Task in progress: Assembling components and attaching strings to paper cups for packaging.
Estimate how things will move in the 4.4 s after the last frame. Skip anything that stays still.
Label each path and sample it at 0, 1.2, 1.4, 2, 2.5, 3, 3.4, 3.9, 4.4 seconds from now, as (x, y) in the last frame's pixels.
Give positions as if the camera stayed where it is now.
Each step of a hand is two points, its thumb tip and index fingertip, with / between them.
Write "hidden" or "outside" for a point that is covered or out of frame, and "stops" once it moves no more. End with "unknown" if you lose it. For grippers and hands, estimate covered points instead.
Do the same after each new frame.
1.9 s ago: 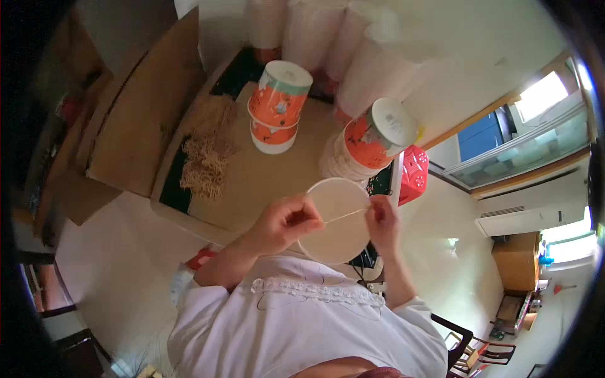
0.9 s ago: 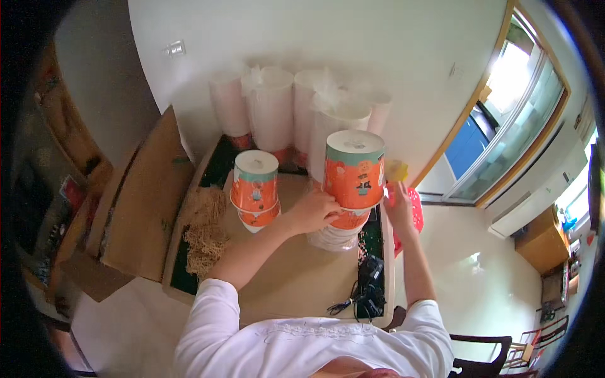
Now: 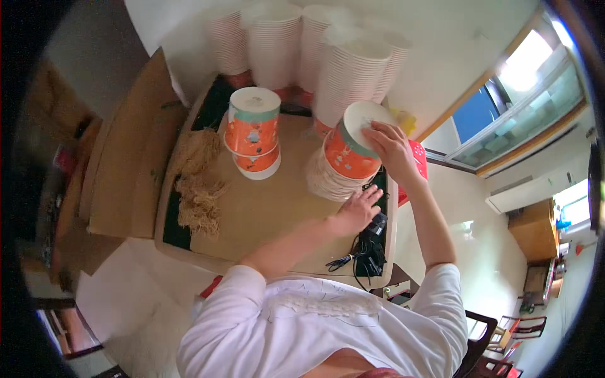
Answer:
orange paper cup: (253, 121) (257, 102) (253, 131) (269, 249) stops
orange paper cup: (256, 162) (256, 162) (256, 162) (256, 162) (251, 133) (238, 127) (241, 197) (239, 209) (246, 202)
orange paper cup: hidden hidden hidden hidden hidden (290, 103) (245, 151) (249, 199) (281, 179)
left hand: (370, 220)/(374, 211) (222, 97)/(232, 95) (222, 144)/(220, 125) (254, 200)/(251, 196) (232, 123)/(235, 129) (199, 139)/(217, 131) (212, 188)/(223, 177) (217, 211)/(221, 203) (243, 208)/(234, 202)
right hand: (376, 142)/(371, 131) (312, 94)/(303, 92) (321, 119)/(312, 107) (312, 177)/(308, 169) (279, 122)/(279, 123) (286, 146)/(285, 122) (298, 169)/(291, 154) (275, 187)/(272, 178) (342, 167)/(340, 146)

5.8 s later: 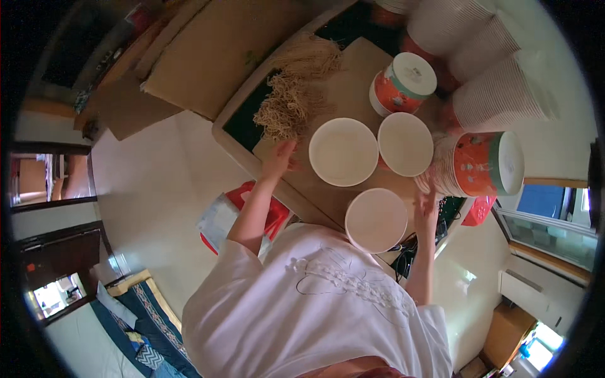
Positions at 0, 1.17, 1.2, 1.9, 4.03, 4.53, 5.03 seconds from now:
piece of tan string: hidden (272, 62) (288, 55) (308, 9) hidden hidden (410, 245)
left hand: (296, 143)/(297, 142) (281, 11)/(285, 13) (279, 6)/(282, 8) outside (334, 87)/(336, 84) (342, 104)/(341, 103) (293, 99)/(291, 89)
right hand: (412, 197)/(426, 181) outside outside (387, 54)/(386, 40) unknown

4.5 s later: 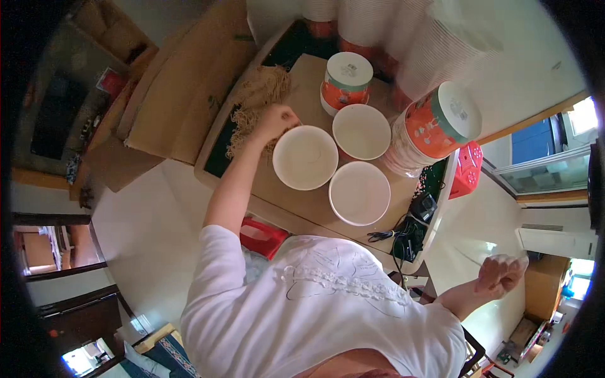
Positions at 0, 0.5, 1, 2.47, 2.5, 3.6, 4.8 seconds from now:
piece of tan string: hidden (386, 223) (362, 233) (357, 236) (358, 238) (372, 217) (376, 207)
left hand: (291, 120)/(291, 119) (245, 129)/(241, 120) (356, 233)/(354, 233) (352, 238)/(350, 235) (352, 238)/(352, 234) (358, 224)/(366, 203) (362, 224)/(373, 202)
right hand: (495, 279)/(502, 273) (402, 226)/(404, 230) (363, 241)/(365, 240) (360, 240)/(360, 239) (361, 241)/(361, 240) (370, 227)/(374, 223) (379, 207)/(378, 209)

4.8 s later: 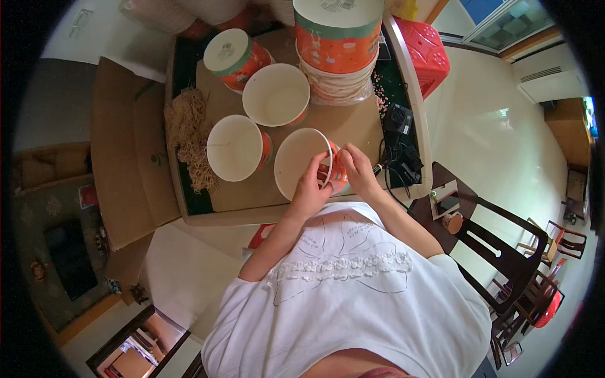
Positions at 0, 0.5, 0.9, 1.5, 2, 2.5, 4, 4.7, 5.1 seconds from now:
orange paper cup: (309, 164) (308, 166) (308, 167) (306, 167) (302, 164) (323, 153) (295, 164) (279, 169) (279, 169)
piece of tan string: (337, 156) (333, 159) (332, 159) (330, 165) (335, 165) (347, 173) (343, 151) (338, 150) (335, 154)
left hand: (332, 182)/(329, 154) (335, 184)/(327, 155) (332, 182)/(326, 158) (327, 177)/(326, 162) (329, 169)/(330, 165) (330, 157)/(334, 157) (342, 169)/(341, 161) (334, 148)/(338, 152) (332, 150)/(335, 153)
right hand: (340, 154)/(342, 157) (338, 160)/(338, 158) (339, 161)/(336, 155) (335, 166)/(338, 162) (339, 167)/(340, 163) (325, 203)/(319, 198) (342, 137)/(341, 138) (342, 150)/(340, 147) (341, 155)/(339, 151)

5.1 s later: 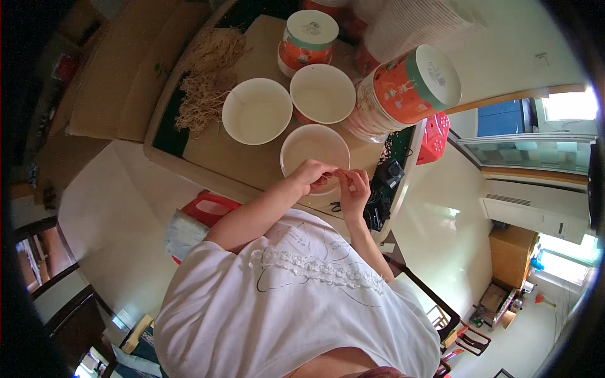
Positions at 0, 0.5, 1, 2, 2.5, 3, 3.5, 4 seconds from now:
piece of tan string: (336, 172) (337, 174) (333, 174) (323, 171) (323, 170) (322, 169) (329, 178) (336, 187)
left hand: (334, 167)/(335, 171) (333, 173)/(334, 173) (328, 173)/(330, 174) (320, 170)/(318, 170) (317, 167)/(315, 167) (319, 163)/(315, 162) (325, 177)/(321, 175) (332, 190)/(329, 191)
right hand: (341, 176)/(342, 172) (342, 179)/(341, 171) (336, 176)/(336, 176) (327, 176)/(329, 173) (329, 176)/(330, 175) (330, 177)/(330, 175) (332, 181)/(331, 178) (334, 188)/(336, 184)

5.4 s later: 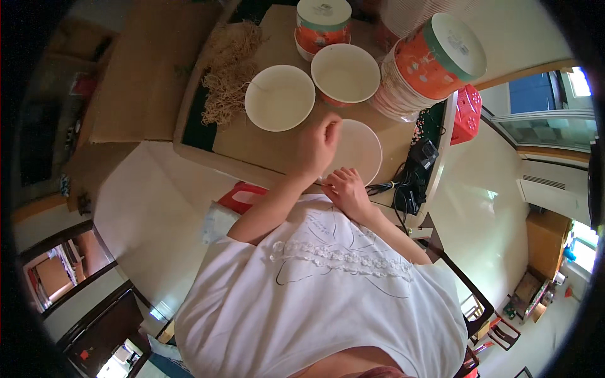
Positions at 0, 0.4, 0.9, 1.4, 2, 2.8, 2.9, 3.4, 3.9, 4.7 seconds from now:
orange paper cup: (349, 154) (355, 156) (352, 156) (355, 156) (353, 153) (348, 150) (347, 150) (339, 143) stops
piece of tan string: (334, 151) (357, 133) (355, 149) (332, 150) (322, 150) (374, 148) (375, 148) (368, 169) (353, 157) (353, 155)
left hand: (337, 127)/(337, 126) (363, 161)/(367, 137) (354, 169)/(359, 153) (362, 195)/(354, 186) (343, 190)/(342, 186) (331, 182)/(329, 181) (330, 181)/(328, 180) (355, 165)/(352, 161) (379, 161)/(374, 170) (378, 152)/(373, 161)
right hand: (326, 189)/(329, 186) (360, 160)/(350, 155) (359, 145)/(352, 142) (341, 132)/(338, 133) (335, 148)/(330, 149) (471, 122)/(459, 121) (471, 128)/(459, 127) (388, 171)/(381, 172) (382, 169)/(382, 166) (382, 158)/(382, 156)

